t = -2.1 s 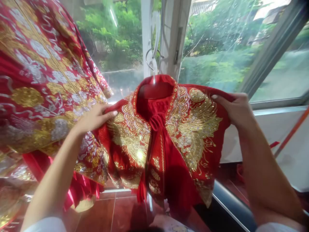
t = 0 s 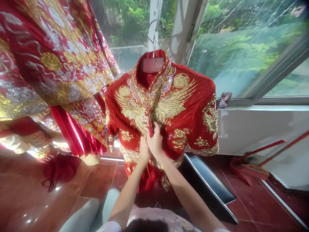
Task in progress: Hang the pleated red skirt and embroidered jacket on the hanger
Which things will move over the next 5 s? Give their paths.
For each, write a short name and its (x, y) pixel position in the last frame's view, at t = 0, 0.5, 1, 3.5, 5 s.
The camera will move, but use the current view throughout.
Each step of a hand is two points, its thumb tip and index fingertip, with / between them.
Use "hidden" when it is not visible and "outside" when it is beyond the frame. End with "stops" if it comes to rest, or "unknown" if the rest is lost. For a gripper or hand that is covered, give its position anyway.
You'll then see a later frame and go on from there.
red jacket with gold embroidery: (157, 116) (159, 108) (161, 107) (154, 110) (155, 108)
left hand: (152, 140)/(150, 137) (125, 147)/(127, 150) (134, 149)/(134, 151) unknown

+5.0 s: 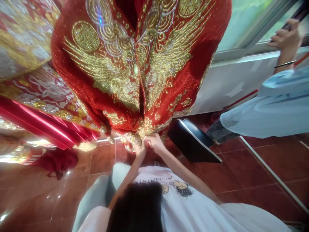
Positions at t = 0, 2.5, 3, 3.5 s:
right hand: (145, 137)/(149, 141) (208, 1)/(201, 5) unknown

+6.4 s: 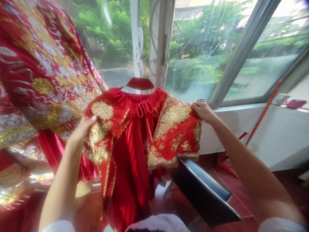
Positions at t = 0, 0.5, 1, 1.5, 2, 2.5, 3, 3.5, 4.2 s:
red jacket with gold embroidery: (175, 132) (188, 157) (203, 183) (203, 183) (203, 183) (203, 183) (203, 183) hidden hidden
pleated red skirt: (128, 151) (143, 138) (142, 132) (143, 135) (145, 135) (150, 140) (148, 134) (150, 134) (149, 130)
left hand: (95, 114)/(100, 115) (104, 115)/(104, 115) (102, 117)/(95, 110) (137, 117)/(136, 121) (131, 163)/(134, 166) (138, 117)/(139, 111) (138, 140)/(136, 139) (143, 134)/(140, 134) (140, 137)/(135, 142)

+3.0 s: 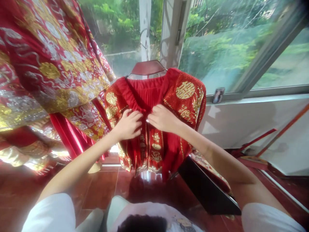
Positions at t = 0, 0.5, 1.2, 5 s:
pleated red skirt: (152, 122) (154, 122) (153, 119) (130, 151)
red and black hanger: (148, 68) (148, 68) (148, 68) (136, 68)
left hand: (141, 128)/(139, 126) (146, 122)/(144, 122) (142, 125)/(138, 129) unknown
right hand: (146, 119)/(150, 121) (153, 144)/(151, 144) (147, 126)/(146, 127) (172, 96)/(174, 112)

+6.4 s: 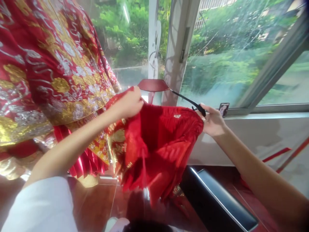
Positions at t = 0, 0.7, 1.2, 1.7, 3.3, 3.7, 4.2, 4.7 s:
pleated red skirt: (154, 145) (162, 145) (175, 131) (158, 135) (151, 143) (156, 137) (157, 140) (155, 138)
red and black hanger: (154, 85) (151, 84) (150, 83) (163, 84) (156, 85) stops
left hand: (139, 100)/(138, 96) (183, 87)/(180, 90) (182, 83)/(186, 71) (157, 79)/(170, 70) (130, 97)/(134, 91) (130, 87)/(130, 92) (132, 94)/(129, 100) unknown
right hand: (199, 103)/(208, 117) (208, 113)/(202, 104) (219, 69)/(216, 64) (172, 113)/(172, 106) (175, 94)/(169, 87) (177, 84)/(174, 87) (182, 92)/(184, 97) (185, 87)/(190, 98)

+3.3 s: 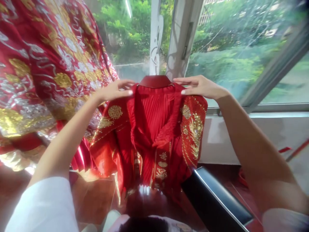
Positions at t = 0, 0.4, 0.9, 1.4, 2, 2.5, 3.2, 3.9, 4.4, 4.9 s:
pleated red skirt: (151, 139) (156, 132) (157, 135) (155, 134) (159, 129) (162, 125) (158, 126) (160, 124) (161, 121) (157, 124)
left hand: (131, 92)/(135, 87) (131, 83)/(131, 88) (133, 90)/(130, 96) unknown
right hand: (176, 90)/(171, 83) (178, 80)/(175, 83) (183, 88)/(185, 93) (186, 83)/(191, 94) (151, 149)/(153, 148) (149, 165)/(149, 170) (152, 157)/(152, 161) (151, 139)/(151, 146) (146, 157)/(145, 162) (153, 146)/(153, 153)

